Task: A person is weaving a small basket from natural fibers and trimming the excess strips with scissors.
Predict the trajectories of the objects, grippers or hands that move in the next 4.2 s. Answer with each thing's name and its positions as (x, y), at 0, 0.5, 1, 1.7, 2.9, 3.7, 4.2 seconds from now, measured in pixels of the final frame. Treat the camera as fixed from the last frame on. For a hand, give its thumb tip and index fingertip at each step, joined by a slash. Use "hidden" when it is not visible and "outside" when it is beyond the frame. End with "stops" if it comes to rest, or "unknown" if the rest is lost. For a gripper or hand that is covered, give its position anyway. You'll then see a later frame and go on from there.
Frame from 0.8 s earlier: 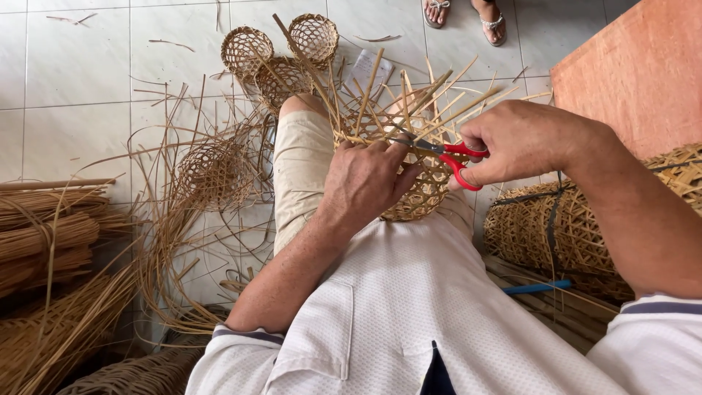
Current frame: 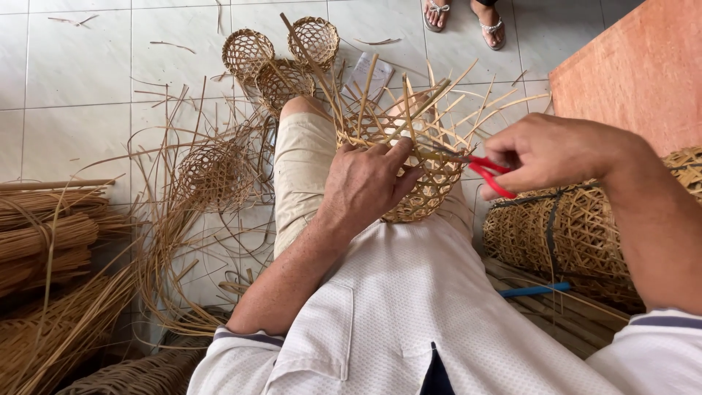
red-handled scissors: (469, 162) (453, 147) (450, 150) (461, 150) (489, 146) (515, 104) (475, 174)
left hand: (420, 169)/(405, 149) (425, 172)/(409, 151) (425, 172)/(410, 153) (426, 173)/(412, 155) (430, 172)/(418, 138) (415, 164)/(403, 145) (423, 164)/(415, 144)
right hand: (489, 195)/(519, 180) (474, 179)/(513, 159) (467, 183)/(507, 163) (478, 185)/(519, 166) (483, 187)/(467, 136) (512, 128)/(482, 116) (481, 212)/(505, 196)

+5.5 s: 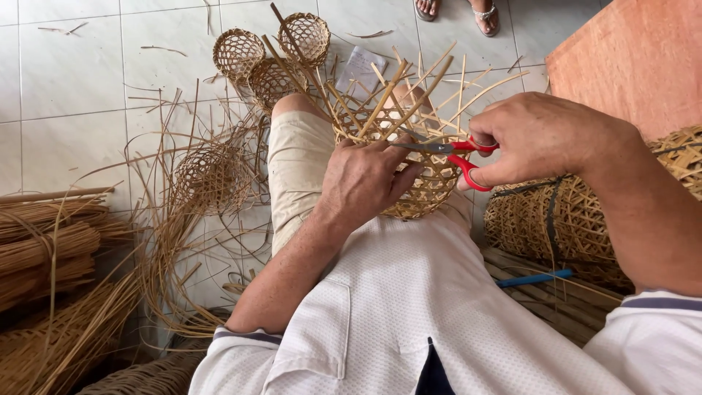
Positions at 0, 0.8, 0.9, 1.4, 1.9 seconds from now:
red-handled scissors: (452, 150) (473, 165) (469, 162) (462, 161) (451, 156)
right hand: (476, 185)/(506, 161) (496, 201)/(530, 179) (493, 199)/(526, 177) (482, 200)/(522, 178) (471, 199)/(506, 174)

